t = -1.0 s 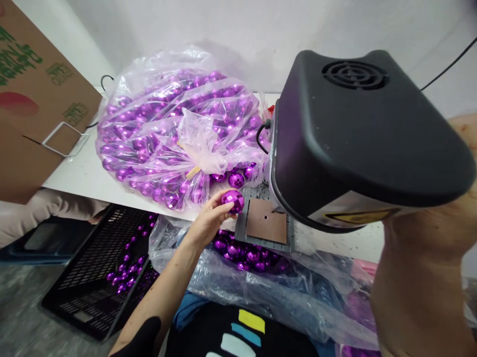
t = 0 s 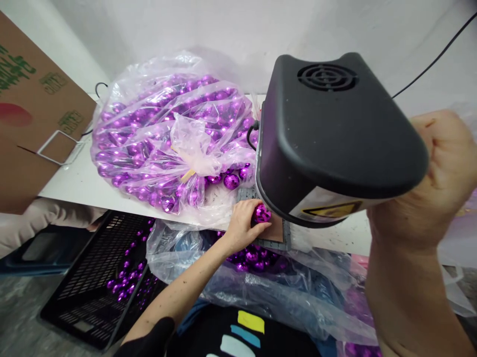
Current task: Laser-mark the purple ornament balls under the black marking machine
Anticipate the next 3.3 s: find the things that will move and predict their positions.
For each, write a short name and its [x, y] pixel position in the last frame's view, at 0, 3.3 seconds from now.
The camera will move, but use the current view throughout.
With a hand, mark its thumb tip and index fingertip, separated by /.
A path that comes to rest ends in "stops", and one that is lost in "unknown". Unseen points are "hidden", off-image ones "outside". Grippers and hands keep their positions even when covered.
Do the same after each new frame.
left hand: [269, 223]/[267, 207] [233, 194]/[239, 182]
right hand: [406, 122]/[373, 145] [394, 160]/[370, 161]

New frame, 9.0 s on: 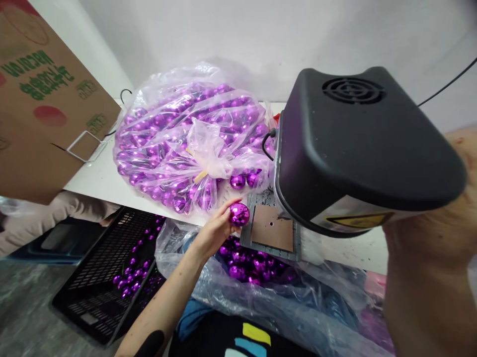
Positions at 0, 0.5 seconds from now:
shiny purple ornament ball: [239, 214] [257, 220]
left hand: [233, 209]/[240, 199] [262, 223]/[260, 211]
right hand: [408, 144]/[390, 157] [425, 137]/[393, 156]

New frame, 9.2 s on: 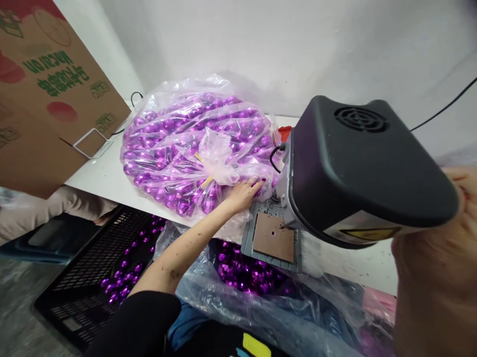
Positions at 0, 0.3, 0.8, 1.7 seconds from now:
shiny purple ornament ball: [255, 184] [247, 189] [251, 227] [276, 231]
left hand: [253, 191]/[263, 183] [251, 196]/[251, 183] [251, 222]/[255, 216] [285, 241]/[282, 224]
right hand: [410, 177]/[397, 178] [418, 167]/[393, 178] [435, 164]/[399, 177] [443, 164]/[400, 176]

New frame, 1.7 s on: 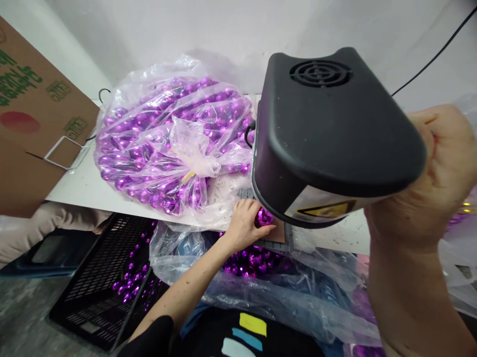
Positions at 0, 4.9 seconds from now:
right hand: [408, 118]/[371, 142] [376, 134]/[362, 135]

